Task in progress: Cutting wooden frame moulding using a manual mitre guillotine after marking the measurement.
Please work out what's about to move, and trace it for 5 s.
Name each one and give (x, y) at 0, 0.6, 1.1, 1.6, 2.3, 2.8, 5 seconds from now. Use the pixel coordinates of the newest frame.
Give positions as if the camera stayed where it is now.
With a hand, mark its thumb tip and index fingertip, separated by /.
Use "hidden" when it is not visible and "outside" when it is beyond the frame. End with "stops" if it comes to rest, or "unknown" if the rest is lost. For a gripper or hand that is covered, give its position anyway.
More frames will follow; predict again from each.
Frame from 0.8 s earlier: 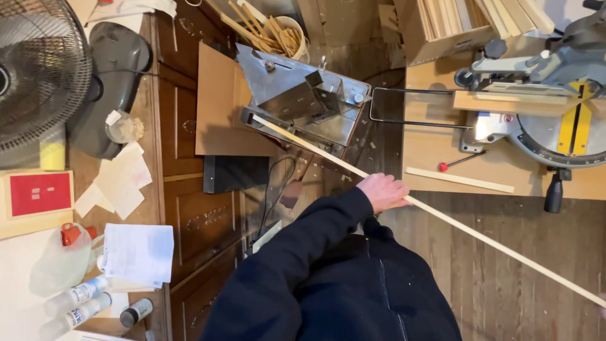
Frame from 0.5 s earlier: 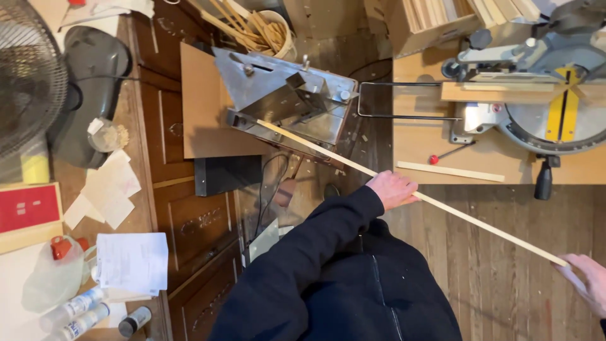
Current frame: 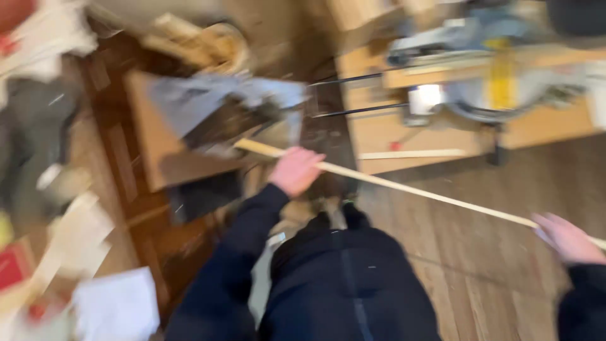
long thin wooden moulding strip: (417, 192) (514, 223) (535, 229) (545, 209) (521, 197) (521, 195) (371, 142)
left hand: (317, 171)/(320, 159) (279, 147)/(289, 140) (287, 136)/(296, 133) (290, 138)/(294, 138) (286, 145)/(294, 140) (284, 145)/(292, 139) (286, 144)/(289, 129)
right hand: (532, 229)/(529, 218) (524, 232)/(527, 229) (560, 247)/(561, 246) (565, 223)/(569, 221) (531, 203)/(532, 202) (535, 201)/(533, 199) unknown

